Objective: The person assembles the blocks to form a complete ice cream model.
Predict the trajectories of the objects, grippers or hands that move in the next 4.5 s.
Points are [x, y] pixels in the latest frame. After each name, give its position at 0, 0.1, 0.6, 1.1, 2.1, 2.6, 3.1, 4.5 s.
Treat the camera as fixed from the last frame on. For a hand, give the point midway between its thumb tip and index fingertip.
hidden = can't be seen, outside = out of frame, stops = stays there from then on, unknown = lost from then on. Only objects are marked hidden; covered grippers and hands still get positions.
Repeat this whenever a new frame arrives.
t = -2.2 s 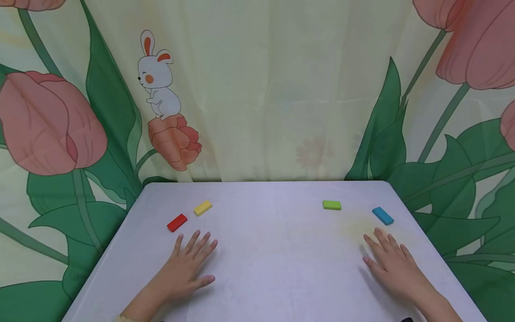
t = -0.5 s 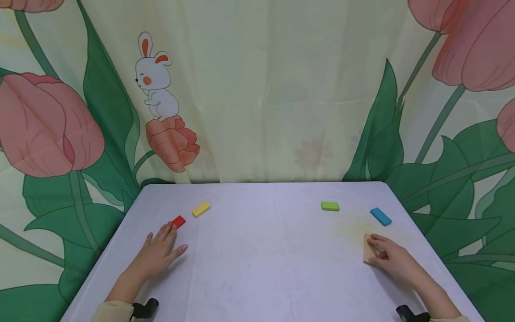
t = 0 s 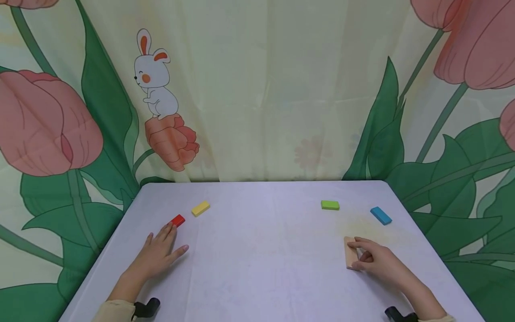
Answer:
long plain wooden block: [351, 253] [347, 254] [331, 257] [318, 260] [294, 267] [289, 269] stops
red block: [175, 223] [176, 223] [177, 224] [182, 226] [196, 227] [204, 226] [214, 226] [250, 230]
left hand: [183, 240] [182, 240] [181, 243] [185, 246] [198, 247] [206, 246] [216, 246] [251, 249]
right hand: [353, 256] [348, 257] [331, 262] [319, 265] [295, 271] [290, 275] stops

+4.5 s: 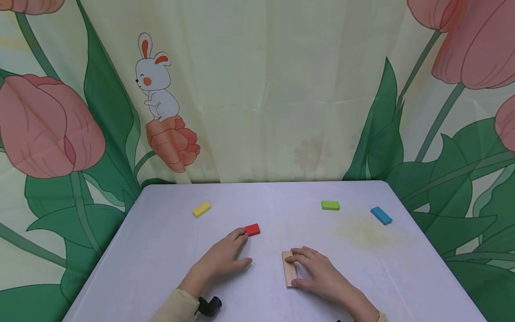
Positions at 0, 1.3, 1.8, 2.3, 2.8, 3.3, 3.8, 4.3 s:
red block: [251, 230] [267, 235] [269, 235] [275, 235] [282, 236] [284, 241] [286, 245] [282, 246]
left hand: [252, 249] [255, 229] [260, 231] [268, 232] [276, 237] [279, 241] [280, 245] [271, 242]
right hand: [290, 274] [296, 242] [287, 233] [291, 233] [297, 236] [300, 241] [301, 246] [293, 255]

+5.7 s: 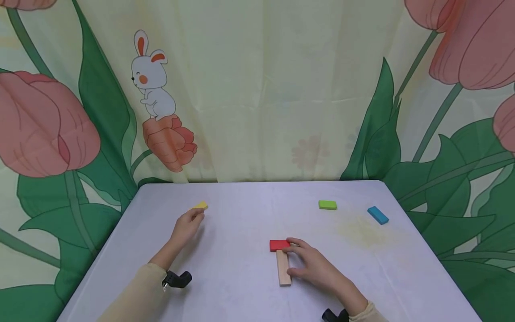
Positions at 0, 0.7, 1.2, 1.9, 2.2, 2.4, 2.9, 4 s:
yellow block: [200, 207] [199, 209] [199, 209] [201, 208] [207, 209] [211, 209] [222, 209] [246, 214]
left hand: [204, 212] [201, 217] [202, 219] [204, 221] [210, 221] [214, 221] [226, 223] [248, 228]

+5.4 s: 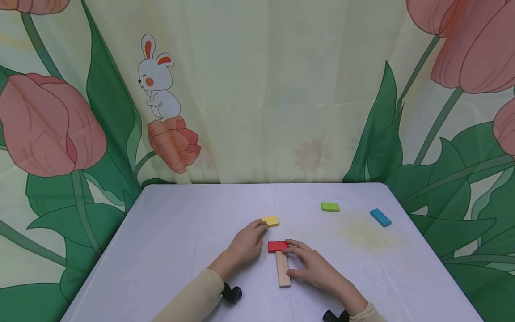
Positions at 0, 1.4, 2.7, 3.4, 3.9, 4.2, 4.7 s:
yellow block: [270, 221] [277, 226] [278, 235] stops
left hand: [268, 233] [269, 229] [271, 240] [274, 243] [274, 245] [279, 250] [288, 263]

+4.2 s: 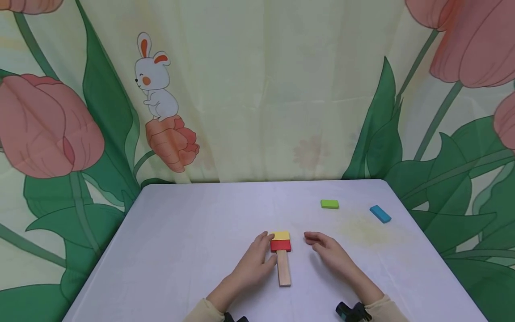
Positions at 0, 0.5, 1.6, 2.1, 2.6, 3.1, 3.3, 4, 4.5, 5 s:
green block: [330, 204] [330, 204] [329, 203] [325, 205] [315, 210] [306, 212] [303, 213] [290, 217] [284, 220] [280, 222]
left hand: [278, 248] [287, 261] stops
right hand: [312, 241] [331, 234] [339, 212] [333, 214] [324, 218] [315, 221] [312, 222] [299, 227] [293, 230] [289, 232]

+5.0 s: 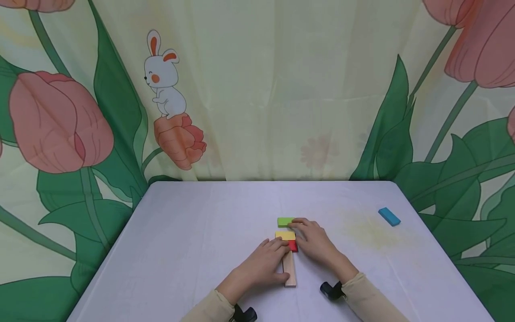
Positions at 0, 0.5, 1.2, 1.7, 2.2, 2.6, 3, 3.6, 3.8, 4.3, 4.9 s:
left hand: [293, 264] [293, 264] [277, 219] [278, 221] [278, 225] [278, 228] [282, 231] [294, 255] stops
right hand: [295, 232] [297, 229] [301, 225] [300, 227] [300, 231] [300, 232] [300, 233] [310, 234] [317, 233] [338, 227] [373, 221]

